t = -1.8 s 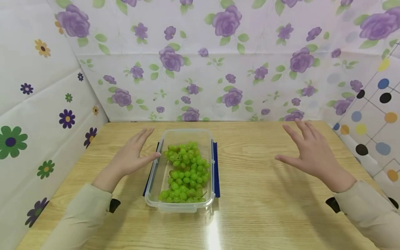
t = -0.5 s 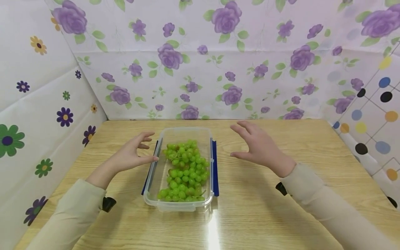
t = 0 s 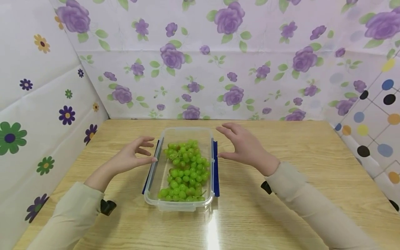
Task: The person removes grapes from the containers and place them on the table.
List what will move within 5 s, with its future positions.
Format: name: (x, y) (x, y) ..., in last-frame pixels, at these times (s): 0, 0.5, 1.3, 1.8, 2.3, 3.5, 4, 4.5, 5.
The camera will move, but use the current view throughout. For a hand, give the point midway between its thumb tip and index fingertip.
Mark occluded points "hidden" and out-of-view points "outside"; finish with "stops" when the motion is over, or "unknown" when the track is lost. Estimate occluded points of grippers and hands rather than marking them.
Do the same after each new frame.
right hand: (215, 142) (205, 144) (193, 150) (190, 151) (185, 152) (179, 155) stops

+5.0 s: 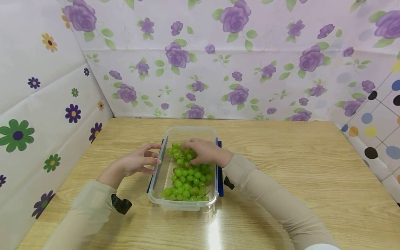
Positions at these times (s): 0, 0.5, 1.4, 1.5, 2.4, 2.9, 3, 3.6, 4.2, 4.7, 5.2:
bunch of green grapes: (194, 158) (194, 158) (194, 156) (194, 155) (194, 153) (194, 150) (195, 149) (195, 147) (198, 144) (202, 142) (212, 142)
right hand: (183, 156) (187, 157) (189, 154) (189, 154) (189, 150) (191, 146) (191, 146) (193, 143) (196, 140) (199, 137) (208, 138)

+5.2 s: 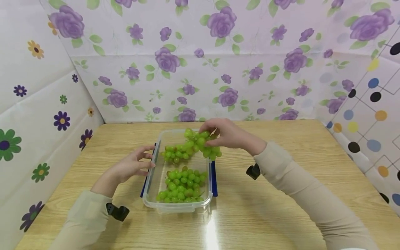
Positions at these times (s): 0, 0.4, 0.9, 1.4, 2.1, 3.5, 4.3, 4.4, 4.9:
bunch of green grapes: (203, 143) (208, 143) (219, 142) (227, 142) (234, 144) (233, 147) stops
right hand: (200, 139) (206, 139) (216, 138) (223, 138) (229, 139) (227, 144) (228, 146) stops

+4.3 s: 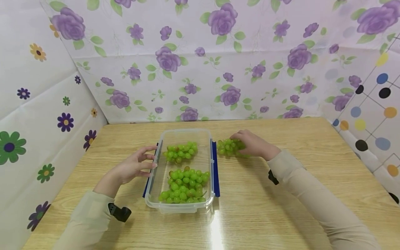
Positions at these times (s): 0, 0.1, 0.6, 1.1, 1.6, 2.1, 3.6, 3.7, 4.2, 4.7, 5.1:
right hand: (231, 145) (231, 145) (233, 144) (231, 143) (226, 143) (218, 145) (188, 159) (188, 160) (184, 166) (181, 168) (179, 171)

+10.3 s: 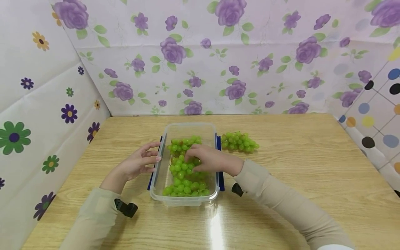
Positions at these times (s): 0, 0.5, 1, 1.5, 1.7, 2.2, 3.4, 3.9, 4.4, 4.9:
bunch of green grapes: (189, 166) (189, 165) (190, 164) (190, 161) (189, 161) (189, 161) (202, 149) (219, 145) (231, 146) (241, 149)
right hand: (188, 166) (187, 165) (188, 163) (190, 161) (189, 162) (190, 161) (205, 150) (221, 146) (233, 146) (241, 148)

